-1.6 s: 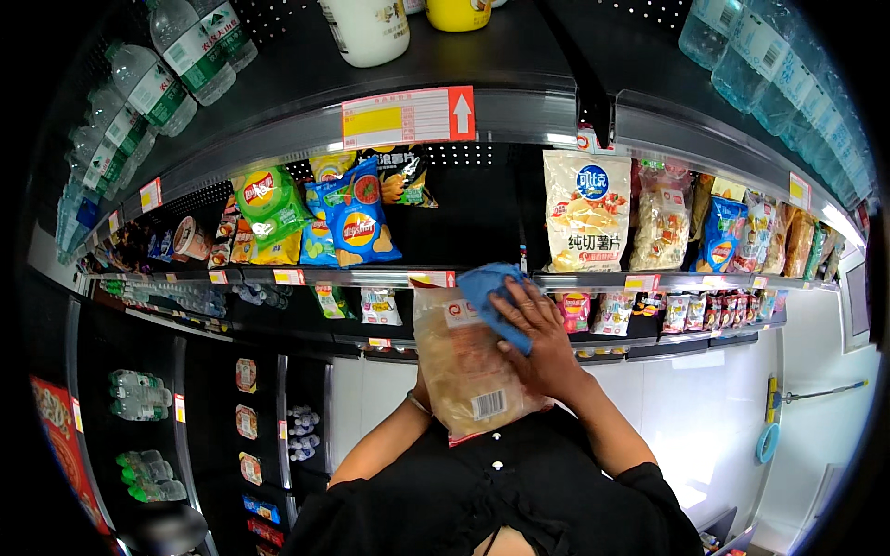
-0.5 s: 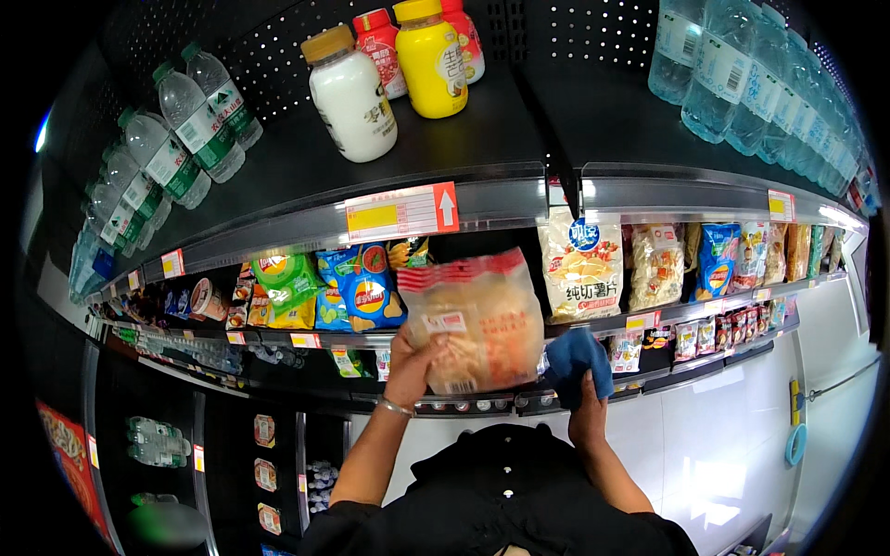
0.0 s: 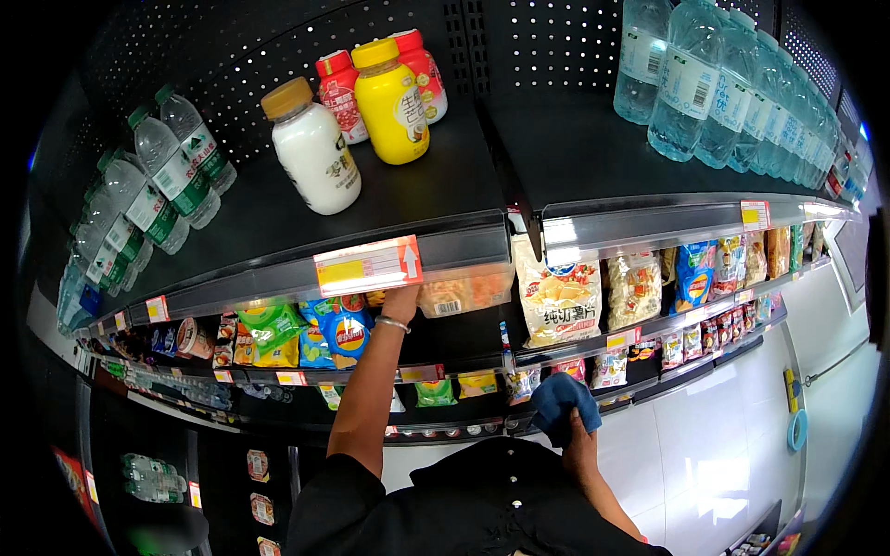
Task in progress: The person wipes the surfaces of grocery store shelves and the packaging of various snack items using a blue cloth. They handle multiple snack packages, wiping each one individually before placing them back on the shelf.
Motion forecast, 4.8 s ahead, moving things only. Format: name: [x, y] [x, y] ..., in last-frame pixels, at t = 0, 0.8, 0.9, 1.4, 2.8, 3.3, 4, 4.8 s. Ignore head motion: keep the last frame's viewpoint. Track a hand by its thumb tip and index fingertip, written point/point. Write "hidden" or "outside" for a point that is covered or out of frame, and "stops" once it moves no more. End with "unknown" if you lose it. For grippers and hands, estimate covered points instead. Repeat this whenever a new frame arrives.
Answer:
blue cleaning cloth: [562, 407] [551, 404] [543, 402] [543, 410] [525, 423] [512, 424] [531, 394] [475, 406]
blue Lay's chip bag with red fruit picture: [345, 328] [353, 315] [348, 319] [387, 321] [463, 317] stops
green Lay's chip bag: [271, 321] [271, 321] [271, 321] [271, 321] [282, 305] [277, 306] [473, 408] [447, 421]
left hand: [426, 269]/[421, 256] [387, 311]/[330, 300] [381, 312]/[321, 304] [406, 319]/[350, 300] [273, 302]/[251, 312] [271, 307]/[253, 304] [470, 433]/[454, 405] [452, 429]/[451, 414]
right hand: [578, 409]/[576, 395] [560, 411]/[557, 398] [554, 411]/[551, 399] [554, 415]/[552, 401] [535, 427]/[534, 414] [519, 431]/[520, 413] [494, 421]/[506, 378] [481, 450]/[463, 419]

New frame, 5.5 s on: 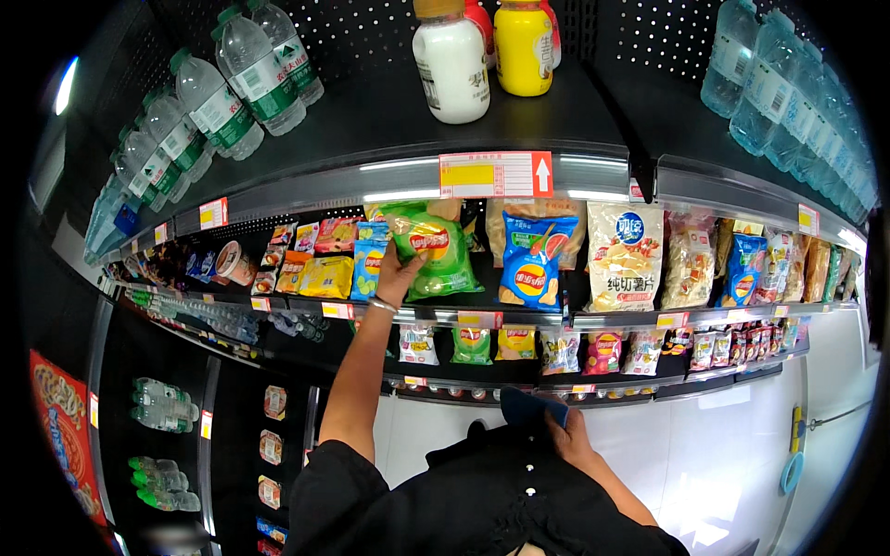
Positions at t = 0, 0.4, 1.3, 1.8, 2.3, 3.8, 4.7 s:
blue cleaning cloth: [530, 409] [531, 408] [714, 198] [759, 220] [762, 209] [547, 335] [252, 425]
green Lay's chip bag: [431, 250] [451, 253] [454, 266] stops
left hand: [425, 255]/[409, 234] [449, 262]/[416, 232] [446, 207]/[425, 167] [460, 216]/[431, 195] [454, 202]/[430, 181] [447, 398]/[441, 378] [172, 501]/[155, 492]
right hand: [546, 412]/[539, 399] [544, 414]/[540, 401] [695, 235]/[712, 208] [747, 258]/[757, 230] [750, 247]/[761, 223] [544, 341]/[532, 344] [239, 396]/[242, 407]

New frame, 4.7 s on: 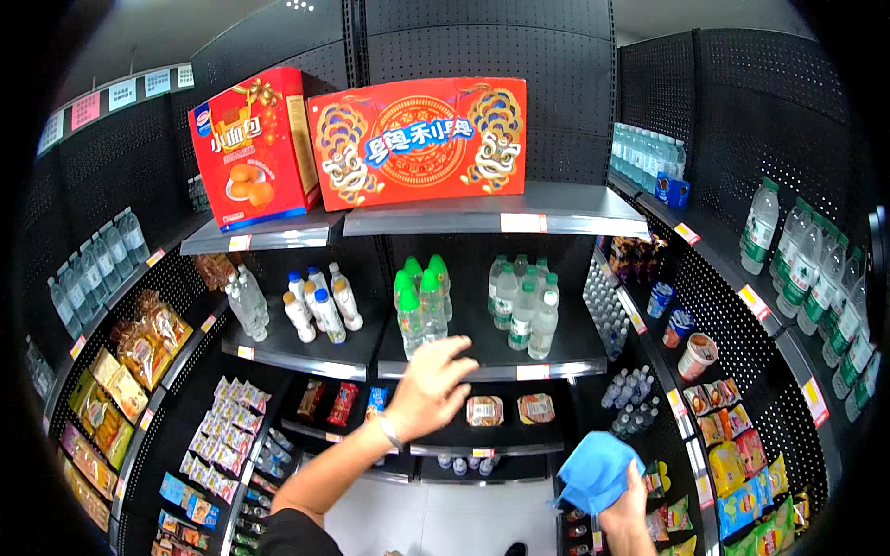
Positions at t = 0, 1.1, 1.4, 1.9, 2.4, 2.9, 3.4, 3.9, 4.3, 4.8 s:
blue cleaning cloth: [598, 470] [467, 145] [452, 125] [426, 162] [402, 128] [383, 120] [495, 121] [410, 176] [341, 184] [504, 185]
left hand: [465, 390]/[473, 366] [374, 96]/[368, 94] [377, 93]/[371, 95] [373, 88]/[369, 90] [371, 87]/[366, 97] [369, 83]/[370, 96] [372, 89]/[368, 97] [373, 83]/[371, 97] [378, 85]/[376, 94] [381, 89]/[380, 91]
right hand: [638, 456]/[608, 449] [481, 169]/[460, 147] [468, 150]/[445, 129] [439, 181]/[415, 166] [415, 152]/[393, 131] [395, 144]/[368, 121] [500, 148]/[485, 117] [433, 195]/[400, 179] [354, 205]/[321, 190] [521, 203]/[488, 194]

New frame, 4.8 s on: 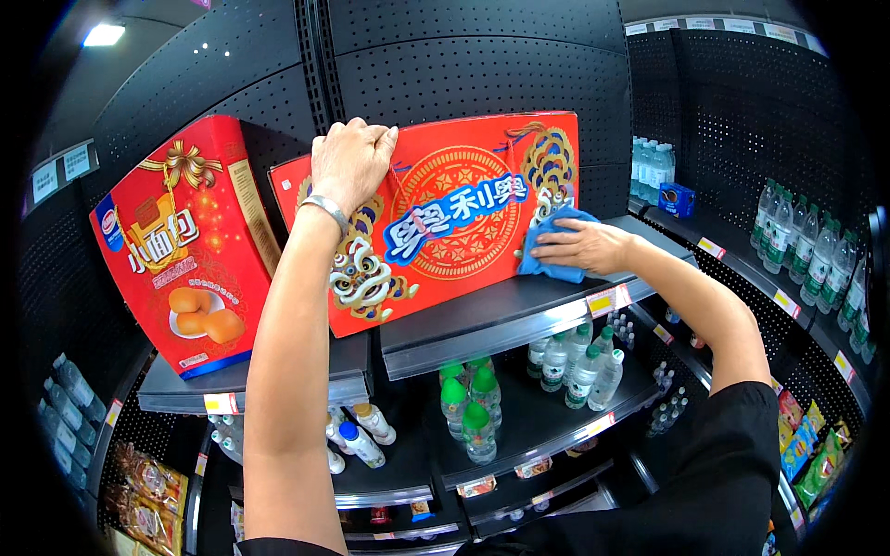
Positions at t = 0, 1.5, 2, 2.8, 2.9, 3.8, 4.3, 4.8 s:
blue cleaning cloth: [558, 245] [499, 106] [513, 105] [202, 192] [222, 224] [247, 296] [199, 230] [186, 245]
wide red Oreo gift box: [445, 215] [440, 213] [434, 211] [427, 213] stops
tall red mini-bread gift box: [184, 250] [184, 250] [181, 264] [171, 267] [173, 266] [178, 262] [177, 269] [173, 268]
left hand: [391, 132]/[381, 134] [377, 142]/[366, 131] [135, 166]/[138, 173] [143, 173]/[144, 167] [144, 172]/[146, 167] [138, 169]/[141, 167] [135, 167]/[138, 165] [135, 159]/[144, 166]
right hand: [580, 263]/[541, 259] [492, 109]/[509, 116] [520, 116]/[518, 109] [224, 216]/[190, 196] [243, 238]/[203, 224] [273, 307]/[239, 306] [221, 251]/[190, 242] [204, 267]/[175, 256]

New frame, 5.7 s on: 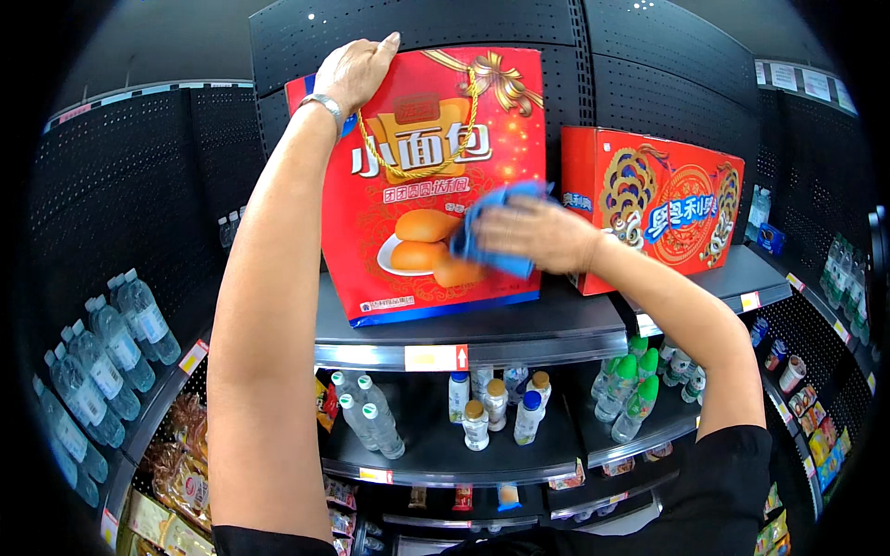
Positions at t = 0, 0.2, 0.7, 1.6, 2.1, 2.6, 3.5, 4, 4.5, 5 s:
blue cleaning cloth: [501, 229] [530, 103] [531, 264] [328, 146] [467, 289] [549, 47] [482, 32] [526, 174] [533, 48] [522, 299]
tall red mini-bread gift box: [428, 186] [429, 185] [419, 186] [429, 189] [426, 185] [425, 186] [411, 193] [418, 188] [431, 184] [419, 191]
left hand: [392, 36]/[380, 65] [392, 38]/[378, 62] [356, 40]/[352, 61] [353, 48]/[332, 70] [337, 48]/[331, 77] [337, 55]/[329, 77] [309, 76]/[303, 65] [423, 30]/[417, 56] [433, 31]/[422, 55] [433, 40]/[429, 55]
right hand: [527, 244]/[482, 232] [540, 150]/[510, 110] [557, 288]/[519, 276] [331, 180]/[290, 150] [494, 307]/[457, 307] [529, 55]/[529, 48] [460, 44]/[480, 27] [489, 203]/[524, 162] [512, 55]/[519, 50] [514, 258]/[501, 279]

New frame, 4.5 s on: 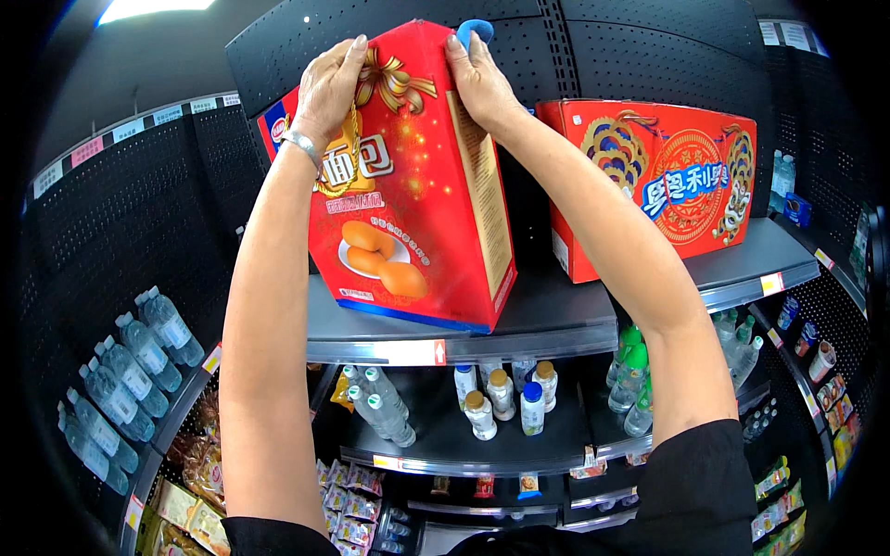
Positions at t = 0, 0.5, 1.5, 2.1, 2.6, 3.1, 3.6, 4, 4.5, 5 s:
blue cleaning cloth: [474, 32] [501, 292] [424, 16] [398, 45] [419, 22] [382, 12] [213, 102] [246, 140] [271, 223] [276, 233]
tall red mini-bread gift box: [389, 188] [382, 195] [379, 194] [375, 205] [384, 199] [367, 201] [374, 199] [377, 197] [391, 192] [412, 184]
left hand: [359, 43]/[364, 64] [365, 50]/[371, 63] [368, 42]/[376, 53] [374, 46]/[367, 31] [382, 23]/[387, 37] [356, 17]/[357, 37] [197, 106]/[209, 115] [244, 138]/[258, 129] [276, 218]/[287, 209] [275, 253]/[279, 221]
right hand: [446, 45]/[466, 36] [486, 251]/[481, 271] [433, 4]/[435, 24] outside outside [376, 1]/outside [379, 54]/[409, 32] [406, 34]/[430, 28] [439, 26]/[457, 23] [462, 27]/[478, 28]

